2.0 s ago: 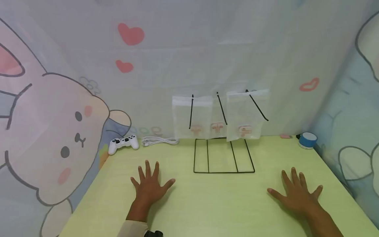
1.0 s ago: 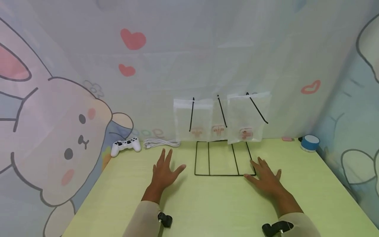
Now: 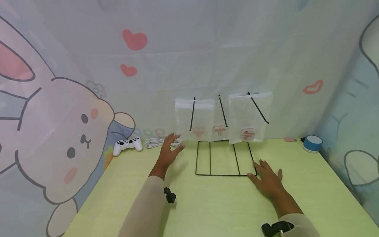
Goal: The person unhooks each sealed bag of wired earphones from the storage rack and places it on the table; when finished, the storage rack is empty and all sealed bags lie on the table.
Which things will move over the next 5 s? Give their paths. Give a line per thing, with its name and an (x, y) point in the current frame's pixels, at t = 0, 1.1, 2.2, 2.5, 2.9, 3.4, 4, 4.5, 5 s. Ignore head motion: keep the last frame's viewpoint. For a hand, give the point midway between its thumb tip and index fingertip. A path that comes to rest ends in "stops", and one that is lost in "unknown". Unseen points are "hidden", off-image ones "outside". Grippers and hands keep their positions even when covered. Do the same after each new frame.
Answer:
white sealed bag of pink earphones: (195, 120) (194, 123) (192, 126) (191, 126) (190, 129) (189, 131) (187, 136) (185, 142) (186, 147)
left hand: (181, 139) (188, 130) (187, 130) (186, 131) (184, 133) (182, 135) (179, 139) (177, 145) (177, 151)

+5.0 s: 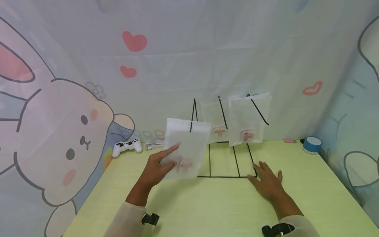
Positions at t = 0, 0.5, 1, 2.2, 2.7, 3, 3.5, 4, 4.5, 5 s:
white sealed bag of pink earphones: (186, 149) (185, 153) (185, 155) (184, 160) (180, 161) (175, 160) (174, 162) (174, 166) (175, 169) (176, 169)
left hand: (177, 152) (177, 156) (176, 158) (175, 165) (172, 161) (168, 157) (169, 158) (169, 161) (171, 163) (172, 163)

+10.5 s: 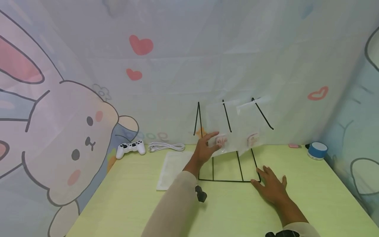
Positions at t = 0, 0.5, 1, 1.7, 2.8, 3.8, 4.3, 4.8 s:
white sealed bag of pink earphones: (224, 128) (223, 130) (223, 133) (221, 137) (221, 146) (218, 154) (215, 158) (215, 161)
left hand: (217, 137) (216, 139) (216, 141) (212, 145) (210, 153) (206, 158) (202, 162) (201, 165)

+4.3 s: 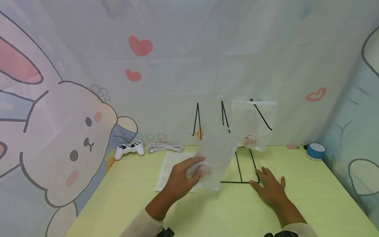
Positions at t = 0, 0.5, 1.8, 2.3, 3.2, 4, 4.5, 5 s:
white sealed bag of pink earphones: (214, 159) (214, 162) (197, 166) (181, 164) (159, 166) (145, 171) stops
left hand: (201, 163) (200, 166) (187, 164) (173, 163) (152, 165) (140, 169) stops

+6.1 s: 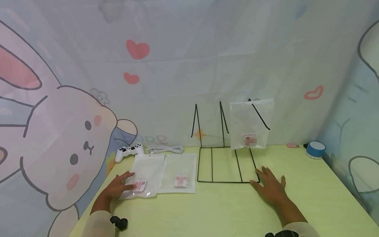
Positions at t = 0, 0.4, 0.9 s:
left hand: (137, 176) (141, 173) (154, 167)

